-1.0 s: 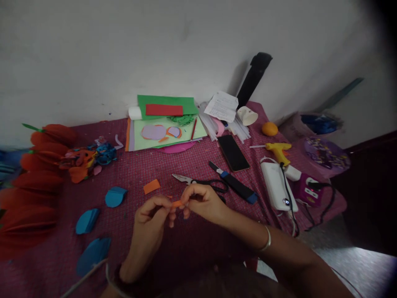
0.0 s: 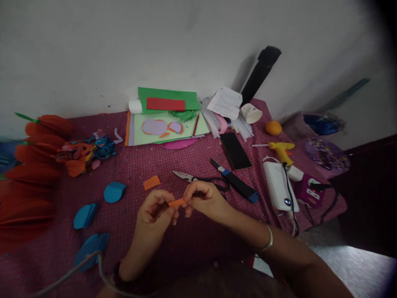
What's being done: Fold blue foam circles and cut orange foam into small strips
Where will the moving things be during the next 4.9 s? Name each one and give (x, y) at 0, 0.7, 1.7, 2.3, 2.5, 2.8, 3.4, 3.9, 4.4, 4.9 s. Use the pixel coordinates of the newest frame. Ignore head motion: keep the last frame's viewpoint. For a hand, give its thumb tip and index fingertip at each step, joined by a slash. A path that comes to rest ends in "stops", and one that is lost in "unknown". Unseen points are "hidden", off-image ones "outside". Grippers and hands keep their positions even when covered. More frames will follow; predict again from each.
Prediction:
small orange foam strip: (176, 203) (179, 205) (179, 206) (181, 202) (180, 204) (177, 202) (180, 195) (180, 198) (173, 197) (150, 194)
left hand: (175, 206)/(173, 201) (172, 207)/(174, 212) (176, 202)/(166, 210) (180, 203)/(177, 218) (174, 201)/(167, 218) (166, 197)/(163, 207) (171, 201)/(171, 209) (169, 199)/(170, 195) (176, 197)/(174, 199) (157, 194)/(153, 193)
right hand: (182, 202)/(187, 201) (185, 203)/(188, 202) (179, 209)/(186, 205) (178, 210)/(182, 204) (180, 204)/(185, 205) (184, 200)/(188, 202) (188, 186)/(191, 191) (184, 193)/(189, 198) (201, 185)/(199, 187) (208, 197)/(199, 182)

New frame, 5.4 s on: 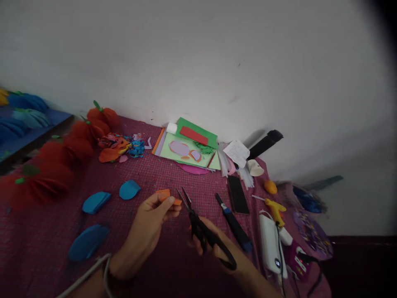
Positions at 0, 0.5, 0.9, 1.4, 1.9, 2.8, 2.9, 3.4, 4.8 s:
black-handled scissors: (198, 223) (192, 225) (190, 226) (193, 225) (193, 226) (194, 226) (194, 227) (196, 228) (198, 233)
left hand: (177, 198)/(175, 201) (177, 198)/(174, 204) (177, 198)/(173, 204) (178, 198)/(175, 200) (181, 201)/(178, 203) (182, 202)/(176, 209) (182, 202)/(176, 210) (183, 203)/(177, 211) (177, 202)/(176, 214)
right hand: (215, 253)/(190, 222) (204, 249)/(185, 236) (204, 249)/(182, 227) (205, 247)/(186, 227) (201, 246)/(186, 220) (203, 247)/(187, 224) (203, 247)/(187, 224) (204, 248)/(189, 224) (201, 251)/(190, 230)

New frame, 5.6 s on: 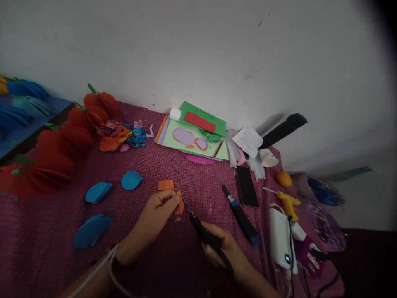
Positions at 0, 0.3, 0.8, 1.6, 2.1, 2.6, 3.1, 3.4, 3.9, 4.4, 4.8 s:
black-handled scissors: (202, 230) (214, 218) (210, 207) (215, 214) (216, 218) (219, 201) stops
small orange foam strip: (181, 202) (177, 193) (196, 145) stops
small orange foam strip: (166, 187) (166, 187) (166, 187) (166, 187) (168, 184) (200, 215) (198, 205) (199, 207) (196, 209) (197, 211) (199, 211)
left hand: (180, 198)/(180, 212) (178, 194)/(176, 201) (194, 146)/(193, 148) (164, 185)/(166, 185) (167, 187)/(163, 190) (203, 222)/(199, 224) (196, 207)/(196, 207) (198, 205)/(197, 205) (200, 195)/(201, 205) (207, 206)/(200, 206) (203, 208)/(199, 203)
right hand: (202, 248)/(192, 227) (215, 234)/(206, 209) (214, 223)/(207, 199) (219, 227)/(216, 205) (220, 233)/(217, 213) (200, 223)/(204, 223) (207, 207)/(206, 205) (210, 209)/(209, 211) (207, 215)/(206, 219) (207, 215)/(203, 219) (206, 214)/(204, 215)

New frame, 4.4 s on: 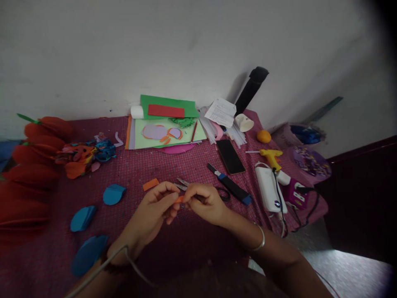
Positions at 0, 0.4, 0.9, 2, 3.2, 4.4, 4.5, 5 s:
small orange foam strip: (180, 199) (182, 199) (181, 200) (182, 193) (177, 188) (187, 188) (187, 190) (184, 195)
left hand: (182, 193)/(178, 195) (181, 195)/(178, 192) (185, 199)/(187, 194) (180, 192)/(180, 191) (182, 193)/(181, 196) (182, 193)/(182, 189) (184, 195)/(184, 195) (182, 196)/(178, 202)
right hand: (189, 200)/(184, 205) (187, 199)/(184, 201) (179, 200)/(181, 205) (188, 195)/(188, 197) (187, 190)/(186, 195) (191, 184)/(190, 188) (189, 186)/(189, 190) (188, 186)/(191, 190)

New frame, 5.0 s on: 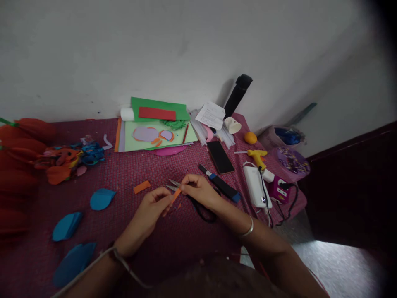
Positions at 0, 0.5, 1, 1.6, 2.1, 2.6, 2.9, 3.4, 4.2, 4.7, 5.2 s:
black-handled scissors: (192, 199) (192, 199) (192, 199) (192, 199) (192, 199) (195, 197) (198, 195) (165, 195) (166, 193) stops
small orange foam strip: (176, 195) (171, 194) (172, 197) (174, 198) (172, 195) (154, 196) (136, 195) (134, 173) (138, 174) stops
left hand: (174, 197)/(170, 203) (164, 190)/(169, 188) (171, 199)/(177, 191) (172, 193)/(168, 200) (176, 198)/(173, 203) (157, 197)/(155, 201) (142, 194)/(137, 197) (143, 173)/(144, 177) (148, 172)/(146, 176) (153, 175)/(149, 178) (153, 175)/(150, 178)
right hand: (179, 187)/(183, 190) (176, 202)/(179, 201) (178, 205)/(181, 206) (176, 197)/(178, 203) (200, 195)/(198, 193) (206, 206)/(197, 189) (204, 202)/(197, 186) (183, 213)/(161, 191) (177, 210)/(162, 190) stops

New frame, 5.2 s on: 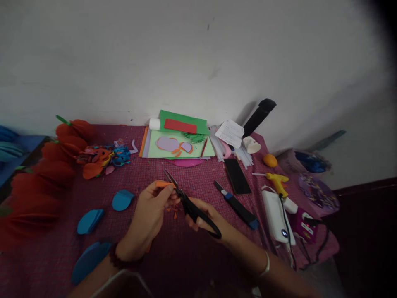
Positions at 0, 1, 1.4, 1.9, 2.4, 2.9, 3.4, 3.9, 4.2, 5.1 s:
black-handled scissors: (189, 205) (190, 205) (189, 205) (189, 206) (189, 206) (190, 207) (193, 209) (196, 211) (197, 212) (200, 215)
small orange foam strip: (164, 185) (166, 183) (166, 183) (166, 182) (165, 182) (167, 181) (169, 183) (171, 187) (173, 189) (176, 193)
left hand: (177, 186)/(174, 188) (175, 184)/(174, 186) (175, 184)/(174, 186) (173, 184)/(172, 187) (173, 183)/(172, 187) (173, 185)/(169, 191) (175, 188)/(173, 193) (177, 191)/(175, 196) (178, 192)/(176, 197) (178, 197)/(177, 201)
right hand: (199, 224)/(180, 202) (197, 222)/(181, 202) (196, 223)/(181, 203) (196, 222)/(180, 203) (195, 222)/(181, 202) (196, 223)/(182, 204) (197, 226)/(185, 205) (199, 229)/(191, 220) (200, 229)/(190, 214) (203, 234)/(193, 214)

